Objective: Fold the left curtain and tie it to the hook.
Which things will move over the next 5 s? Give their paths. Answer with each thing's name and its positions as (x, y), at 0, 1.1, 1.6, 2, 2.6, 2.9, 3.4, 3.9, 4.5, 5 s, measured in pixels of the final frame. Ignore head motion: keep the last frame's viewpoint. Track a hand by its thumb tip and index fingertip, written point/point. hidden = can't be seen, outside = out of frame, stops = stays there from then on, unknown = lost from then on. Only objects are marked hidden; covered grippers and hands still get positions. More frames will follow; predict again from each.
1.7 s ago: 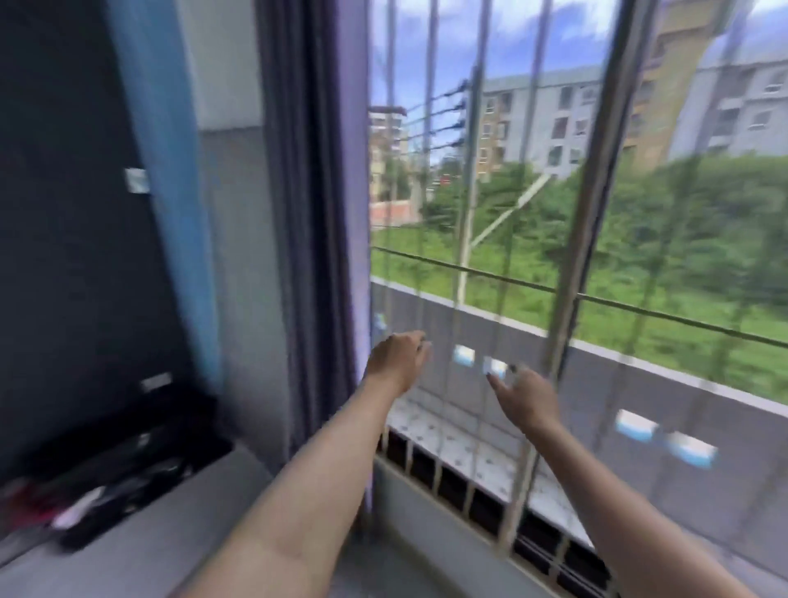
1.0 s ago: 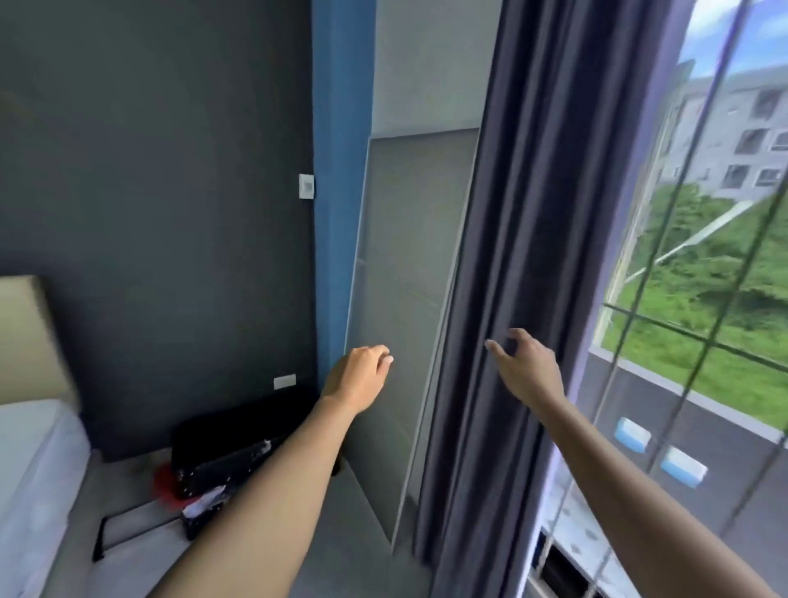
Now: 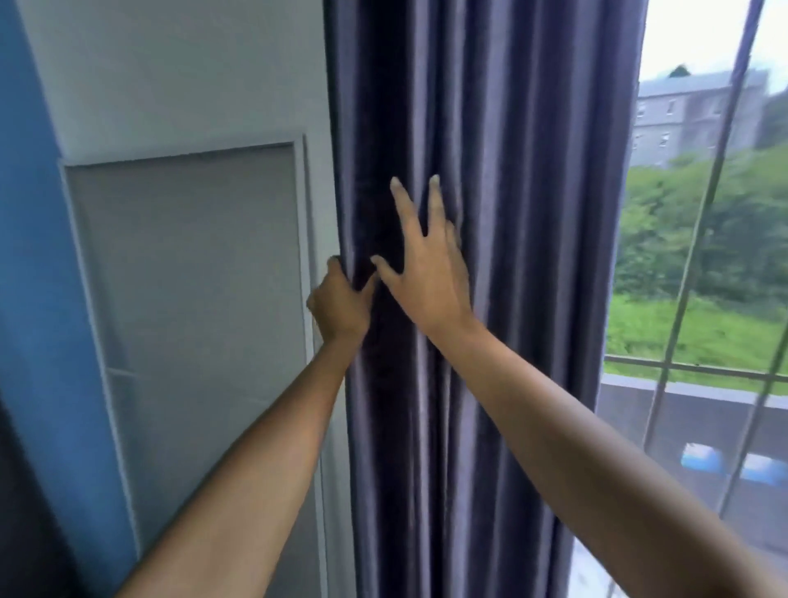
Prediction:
purple pleated curtain: (486, 296) (529, 353) (512, 343) (520, 315) (508, 329) (507, 332) (523, 338) (537, 340) (520, 359) (520, 369)
left hand: (377, 268)/(350, 268) (374, 420)/(373, 413) (367, 388)/(379, 375) (381, 424)/(381, 420) (333, 394)/(342, 364) (346, 363)/(345, 326) (364, 423)/(377, 412) (359, 432)/(381, 421) (359, 423)/(376, 409) (361, 434)/(379, 435)
right hand: (381, 255)/(406, 178) (441, 500)/(434, 464) (433, 466)/(455, 430) (351, 236)/(382, 211) (368, 294)/(373, 305) (377, 331)/(385, 339) (363, 326)/(381, 332) (416, 285)/(433, 253) (391, 468)/(390, 447) (379, 514)/(381, 495)

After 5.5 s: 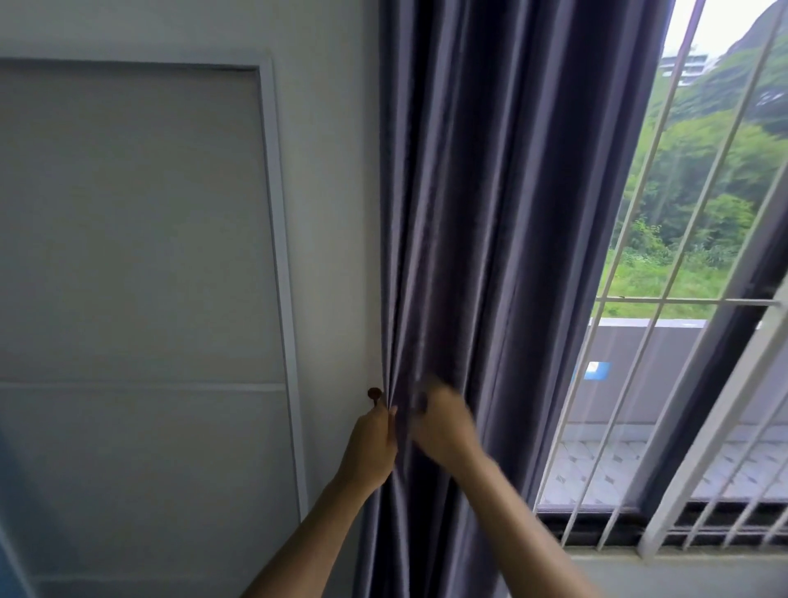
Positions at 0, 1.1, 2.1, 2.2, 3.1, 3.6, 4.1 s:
purple pleated curtain: (486, 308) (485, 307) (493, 308) (493, 306) (483, 322) (483, 333) (492, 334)
left hand: (392, 406)/(394, 386) (385, 406)/(384, 408) (421, 415)/(429, 422) (412, 415)/(424, 434) (398, 410)/(403, 432) (414, 415)/(425, 424) (446, 428)/(439, 434)
right hand: (416, 408)/(414, 394) (448, 401)/(453, 401) (413, 472)/(403, 475) (413, 478)/(403, 478) (473, 407)/(462, 392) (444, 479)/(431, 465) (425, 488)/(418, 487)

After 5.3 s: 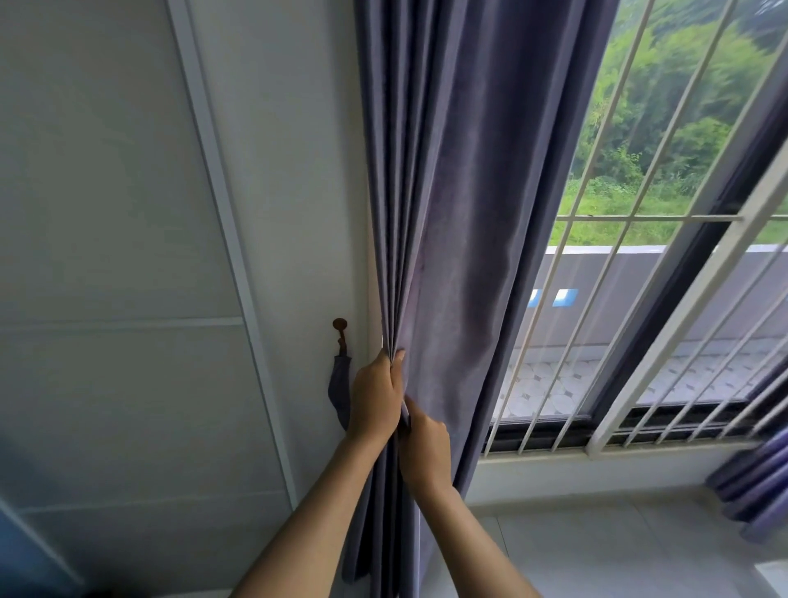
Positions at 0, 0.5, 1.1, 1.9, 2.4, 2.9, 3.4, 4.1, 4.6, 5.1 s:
purple pleated curtain: (456, 271) (455, 281) (449, 268) (449, 270) (462, 267) (461, 267) (459, 269) (430, 269) (413, 270) (416, 274)
left hand: (400, 350)/(402, 376) (399, 353)/(401, 376) (394, 350)/(394, 374) (385, 345)/(388, 353) (391, 349)/(400, 359) (419, 359)/(411, 360) (409, 353)/(408, 368) (396, 359)/(403, 357) (401, 359)/(407, 350) (424, 358)/(411, 368)
right hand: (408, 422)/(396, 391) (391, 420)/(383, 405) (475, 277)/(480, 271) (403, 425)/(393, 391) (398, 428)/(389, 420) (404, 430)/(395, 425) (424, 389)/(432, 351) (471, 341)/(460, 351) (413, 411)/(405, 411) (409, 417)/(399, 420)

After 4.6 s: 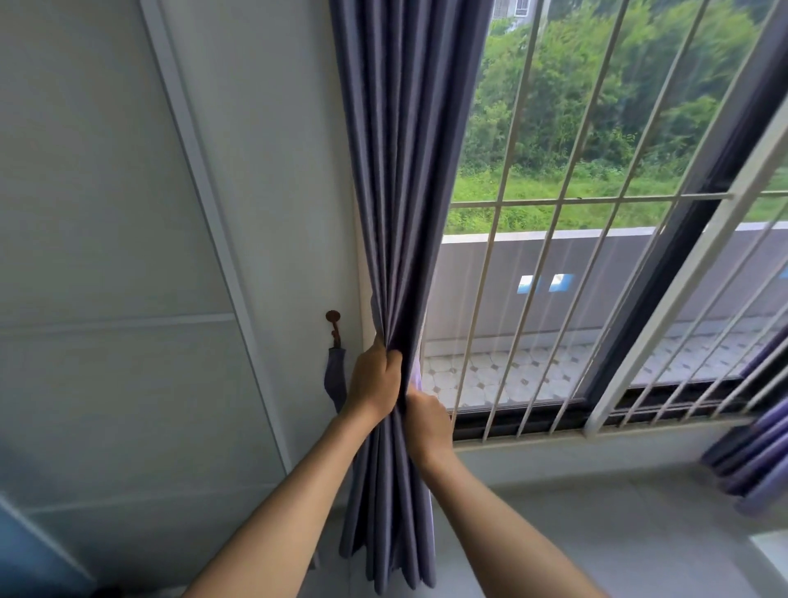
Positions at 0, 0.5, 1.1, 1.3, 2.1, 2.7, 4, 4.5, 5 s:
left hand: (391, 348)/(398, 338) (414, 346)/(402, 356) (406, 345)/(399, 374) (404, 347)/(389, 380) (401, 334)/(388, 360) (396, 350)/(381, 358) (423, 369)/(414, 361) (420, 364)/(413, 363) (418, 368)/(404, 368)
right hand: (406, 399)/(398, 399) (401, 405)/(391, 409) (404, 399)/(410, 390) (405, 406)/(402, 407) (380, 393)/(399, 397) (398, 410)/(389, 409) (417, 369)/(400, 319) (411, 355)/(405, 341) (410, 346)/(405, 339)

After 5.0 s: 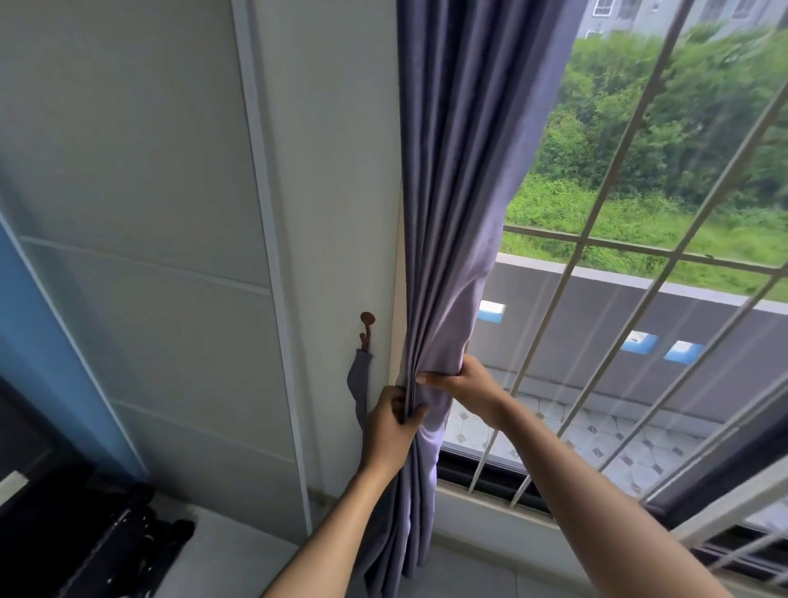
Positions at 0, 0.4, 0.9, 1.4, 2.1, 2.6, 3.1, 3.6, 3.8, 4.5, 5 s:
left hand: (425, 406)/(410, 400) (427, 393)/(410, 369) (421, 391)/(412, 390) (416, 389)/(405, 398) (415, 391)/(406, 399) (412, 380)/(407, 385) (414, 376)/(408, 377) (409, 362)/(403, 366) (409, 361)/(404, 365) (407, 360)/(403, 365) (398, 345)/(401, 345)
right hand: (419, 380)/(420, 369) (418, 381)/(418, 372) (425, 376)/(429, 355) (430, 368)/(442, 374) (416, 441)/(420, 411) (425, 433)/(423, 414) (417, 431)/(422, 419) (416, 388)/(416, 392) (413, 385)/(415, 386) (421, 388)/(421, 399) (416, 388)/(422, 403)

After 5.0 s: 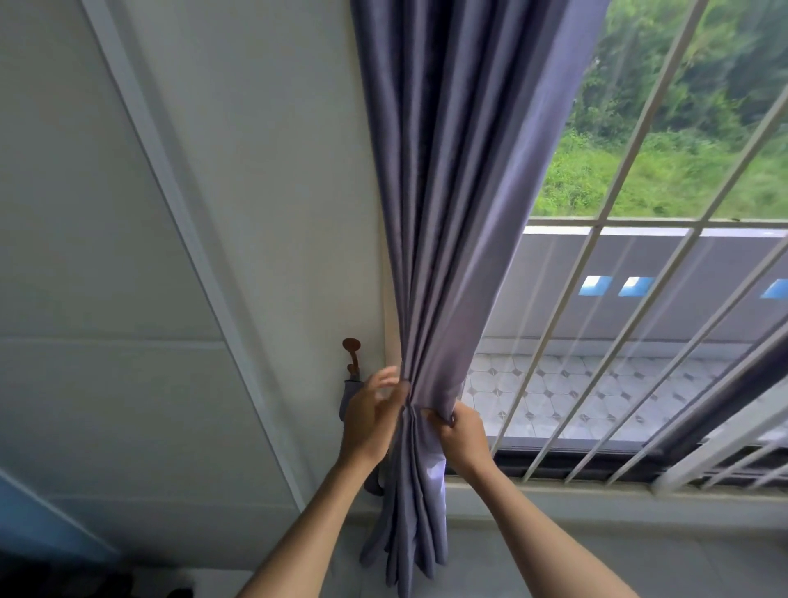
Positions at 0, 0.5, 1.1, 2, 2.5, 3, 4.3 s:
purple pleated curtain: (446, 290) (446, 291) (442, 299) stops
purple fabric tieback strap: (348, 402) (374, 424) (369, 452) (422, 457) (431, 460) (428, 454) (428, 448)
left hand: (408, 381)/(405, 373) (370, 408)/(363, 402) (389, 441)/(388, 435) (445, 486)/(430, 468) (427, 425)/(400, 396) (416, 434)/(390, 422) (407, 428)/(382, 405)
right hand: (428, 412)/(439, 429) (428, 400)/(436, 407) (431, 403)/(444, 419) (433, 426)/(443, 442) (434, 424)/(450, 445) (435, 419)/(453, 439) (436, 421)/(441, 437)

